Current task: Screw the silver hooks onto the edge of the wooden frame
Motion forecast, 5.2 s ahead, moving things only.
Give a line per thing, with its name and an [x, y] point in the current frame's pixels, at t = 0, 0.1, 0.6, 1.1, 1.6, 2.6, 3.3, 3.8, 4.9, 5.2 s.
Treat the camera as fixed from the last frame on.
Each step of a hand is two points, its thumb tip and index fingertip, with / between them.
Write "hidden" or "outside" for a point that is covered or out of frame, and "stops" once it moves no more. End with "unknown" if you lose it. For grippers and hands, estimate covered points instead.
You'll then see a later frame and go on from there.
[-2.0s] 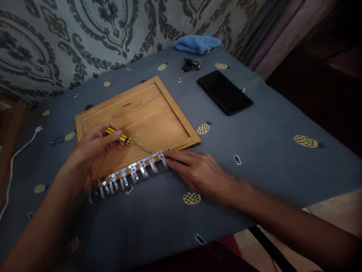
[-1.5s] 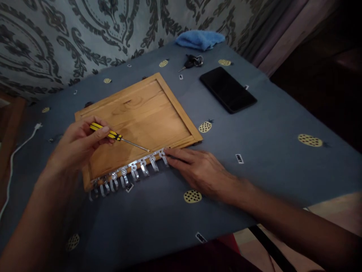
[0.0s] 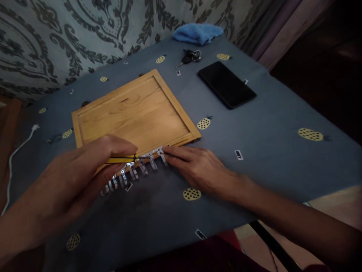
yellow and black screwdriver: [128, 159] [128, 159] [129, 157] [125, 155] [118, 155] [118, 140] stops
silver hook rail: [131, 168] [131, 168] [131, 168] [131, 168] [131, 168] [131, 168] [153, 156] [153, 156] [145, 160] [156, 156]
left hand: [121, 167]/[124, 148] [124, 167]/[132, 151] [126, 163]/[137, 147] [122, 161]/[127, 147] [112, 147]/[101, 157] [115, 136]/[110, 137] [157, 170]/[151, 154] [156, 168]/[152, 155] [152, 168]/[145, 152] [165, 167]/[157, 153]

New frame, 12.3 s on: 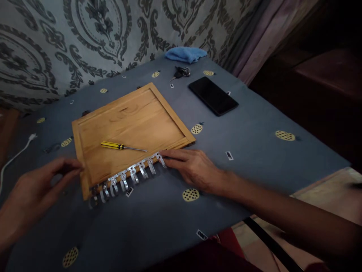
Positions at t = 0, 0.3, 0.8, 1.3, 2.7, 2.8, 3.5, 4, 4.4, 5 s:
yellow and black screwdriver: [120, 147] [120, 147] [120, 147] [120, 147] [120, 147] [120, 147] [116, 148] [112, 140] [107, 130] [143, 135]
small dark screw: hidden [142, 156] [159, 152] [160, 152] [161, 153] hidden hidden hidden hidden hidden
left hand: [83, 169]/[84, 165] [142, 154]/[142, 154] [157, 149]/[159, 149] [158, 149]/[158, 149] [159, 149]/[156, 151] [162, 151]/[157, 154] [118, 136]/[111, 145] unknown

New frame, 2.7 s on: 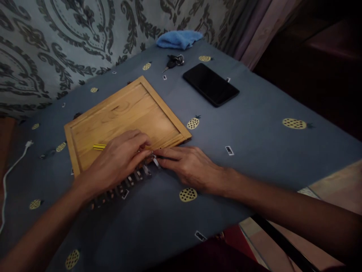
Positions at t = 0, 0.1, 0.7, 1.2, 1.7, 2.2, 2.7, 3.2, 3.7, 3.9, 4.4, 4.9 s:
yellow and black screwdriver: [101, 147] [101, 147] [108, 150] [100, 144] [90, 135] [110, 148] [126, 144] [120, 145] [123, 146] [118, 145] [105, 147] [104, 148]
left hand: [150, 149]/[148, 152] [154, 151]/[149, 154] [109, 138]/[103, 147] unknown

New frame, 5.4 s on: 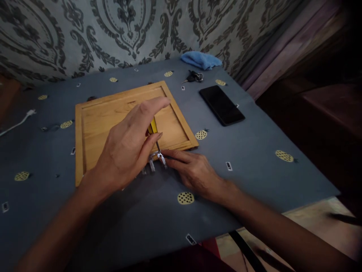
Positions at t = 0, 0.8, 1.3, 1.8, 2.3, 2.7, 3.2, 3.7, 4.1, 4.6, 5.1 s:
yellow and black screwdriver: [154, 128] [155, 129] [157, 130] [155, 130] [154, 130] [150, 127] [156, 131] [145, 122] [145, 130] [135, 123] [116, 129]
left hand: [161, 131]/[175, 103] [157, 135]/[172, 102] [162, 133]/[176, 109] [157, 134]/[177, 107] [156, 134]/[170, 109] [151, 134]/[164, 101] [158, 136]/[171, 110] [148, 131]/[160, 93] [147, 138]/[156, 106] [140, 129]/[144, 99] [119, 124]/[111, 117]

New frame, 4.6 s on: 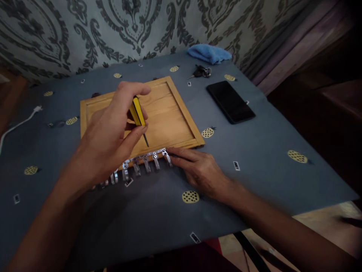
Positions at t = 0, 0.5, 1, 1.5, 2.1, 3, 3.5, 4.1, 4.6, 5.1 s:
yellow and black screwdriver: [140, 120] [121, 126] stops
left hand: [146, 127]/[150, 94] [124, 121]/[115, 114] [154, 178]/[143, 157] [151, 171]/[143, 159] [149, 179]/[139, 155] [144, 175]/[138, 162] [58, 155]/[70, 150] [39, 160]/[45, 158] [149, 168]/[147, 147] [163, 164]/[163, 140]

